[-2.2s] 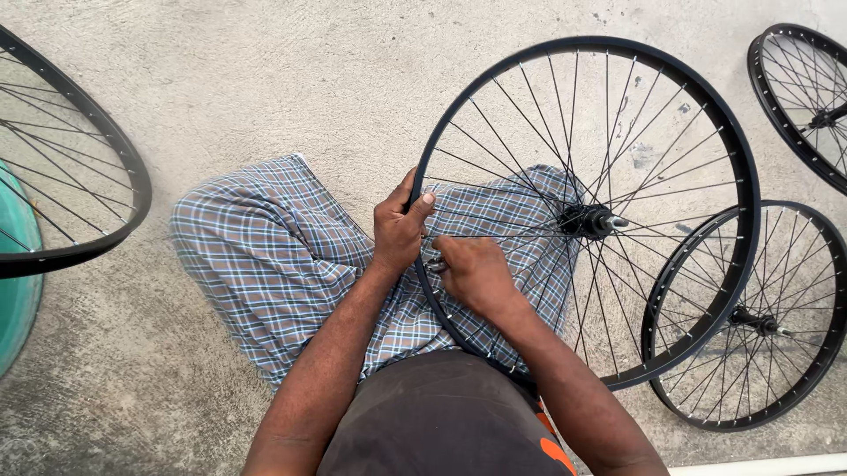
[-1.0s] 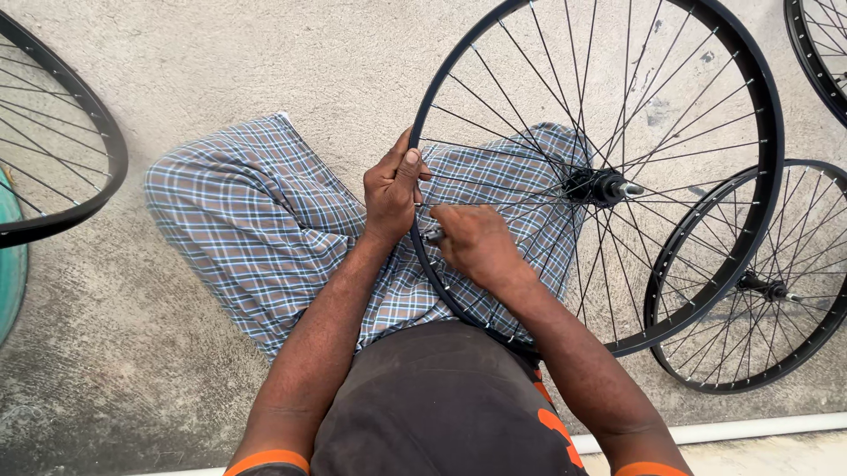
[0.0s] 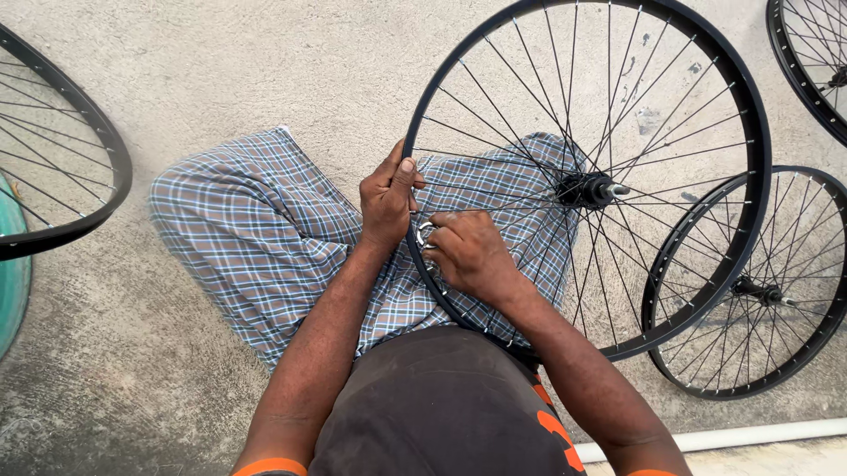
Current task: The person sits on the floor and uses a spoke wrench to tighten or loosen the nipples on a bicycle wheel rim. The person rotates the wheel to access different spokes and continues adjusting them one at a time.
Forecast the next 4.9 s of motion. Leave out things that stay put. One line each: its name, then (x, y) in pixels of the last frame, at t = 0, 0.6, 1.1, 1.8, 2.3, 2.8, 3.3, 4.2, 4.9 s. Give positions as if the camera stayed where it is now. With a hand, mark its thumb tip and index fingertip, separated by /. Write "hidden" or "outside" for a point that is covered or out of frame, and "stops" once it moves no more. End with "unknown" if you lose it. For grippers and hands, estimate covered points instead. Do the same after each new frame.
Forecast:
round silver spoke wrench: (427, 234) (428, 234) (428, 237) (435, 243) (440, 245) (454, 234) (439, 247) (425, 244) (446, 227)
left hand: (408, 163)/(410, 138) (405, 160)/(409, 136) (407, 160)/(412, 138) (410, 162)/(416, 138) (424, 166)/(426, 136) (420, 143)/(418, 119) (420, 168)/(412, 137) stops
right hand: (426, 254)/(434, 239) (430, 240)/(429, 230) (441, 234)/(437, 228) (441, 245)/(440, 234) (443, 264)/(445, 245) (452, 247)/(457, 235) (432, 249)/(434, 234) (442, 241)/(439, 237) (448, 245)/(452, 236)

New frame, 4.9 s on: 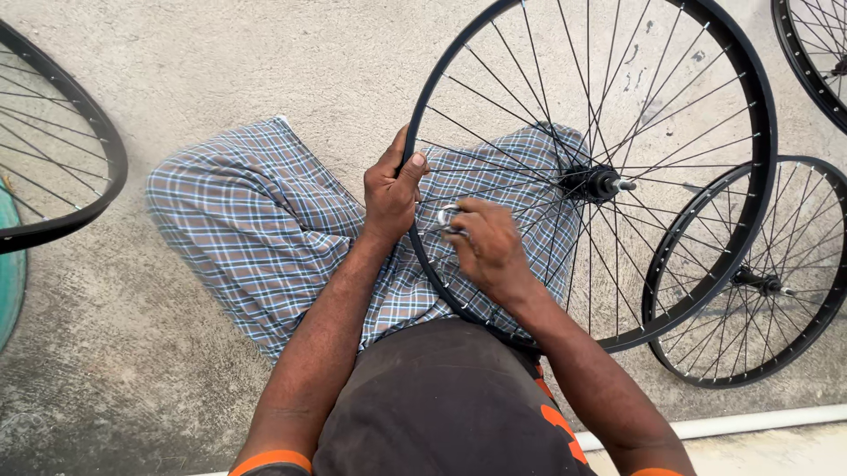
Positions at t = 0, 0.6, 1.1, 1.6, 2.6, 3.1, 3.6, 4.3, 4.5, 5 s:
round silver spoke wrench: (449, 218) (449, 235) (453, 243) (440, 246) (430, 214) (424, 221) (423, 223) (426, 219) (449, 211) (431, 221)
left hand: (419, 155)/(413, 124) (426, 159)/(416, 125) (427, 161)/(419, 127) (430, 159)/(422, 125) (424, 150)/(416, 118) (418, 153)/(411, 123) (414, 155)/(406, 126) (418, 154)/(412, 123) (417, 152)/(412, 123) (412, 138)/(416, 113)
right hand: (450, 236)/(455, 227) (446, 250)/(447, 246) (450, 254)/(450, 237) (449, 246)/(443, 232) (436, 217)/(428, 207) (436, 237)/(429, 215) (432, 237)/(427, 213) (425, 240)/(432, 224) (441, 233)/(448, 222) (423, 236)/(423, 225)

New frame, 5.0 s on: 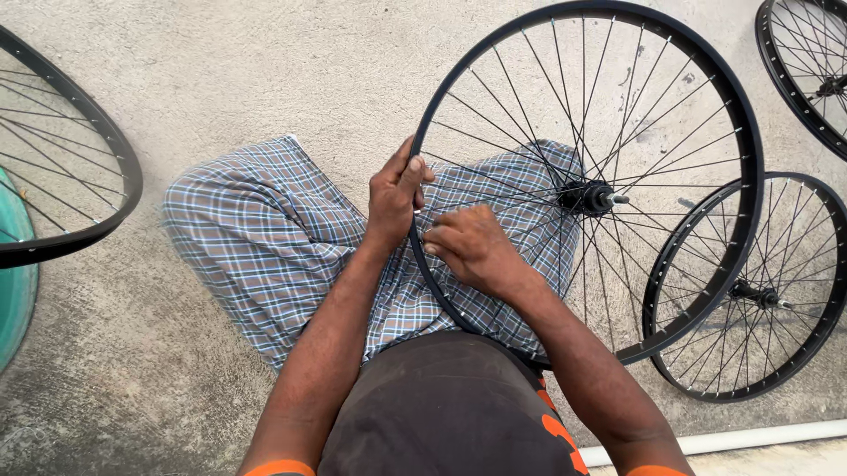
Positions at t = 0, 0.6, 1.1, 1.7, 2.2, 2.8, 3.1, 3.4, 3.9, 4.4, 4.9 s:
round silver spoke wrench: (435, 235) (439, 243) (439, 242) (444, 247) (449, 235) (433, 217) (428, 217) (431, 216) (447, 225) (436, 234) (427, 236)
left hand: (417, 155)/(420, 133) (422, 165)/(424, 141) (422, 163)/(423, 140) (426, 164)/(429, 140) (426, 164)/(430, 140) (420, 165)/(422, 141) (418, 166)/(420, 142) (419, 167)/(420, 143) (428, 157)/(421, 128) (430, 168)/(420, 138) (425, 167)/(416, 136)
right hand: (427, 250)/(428, 239) (445, 262)/(443, 241) (446, 263)/(443, 249) (449, 267)/(441, 230) (450, 248)/(454, 234) (437, 230)/(437, 214) (436, 224)/(440, 215) (431, 234)/(438, 220) (449, 230)/(452, 222) (441, 239)/(438, 226) (439, 244)/(435, 229)

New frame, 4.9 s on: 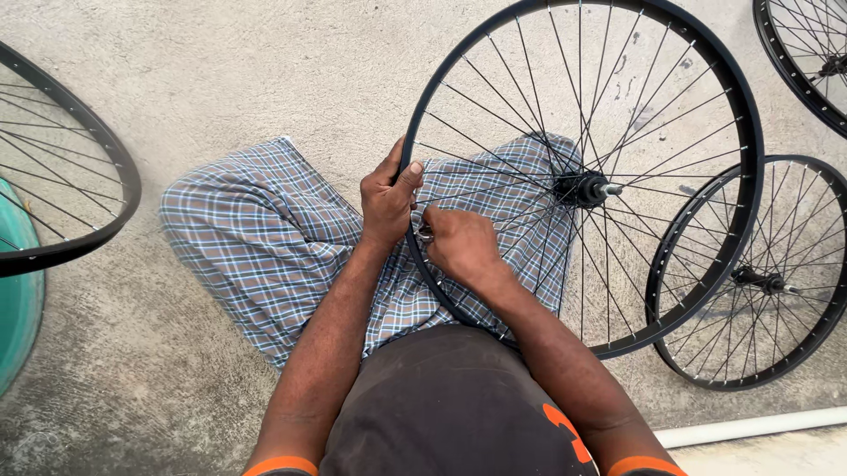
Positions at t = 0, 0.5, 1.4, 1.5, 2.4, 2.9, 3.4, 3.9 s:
round silver spoke wrench: (425, 231) (424, 235) (434, 232) (437, 234) (438, 239) (439, 234) (437, 239) (441, 215)
right hand: (436, 239)/(432, 224) (432, 248)/(429, 231) (437, 246)/(435, 238) (446, 238)/(438, 227) (445, 235)/(441, 227) (438, 249)/(437, 219) (438, 255)/(440, 234) (445, 228)/(444, 216)

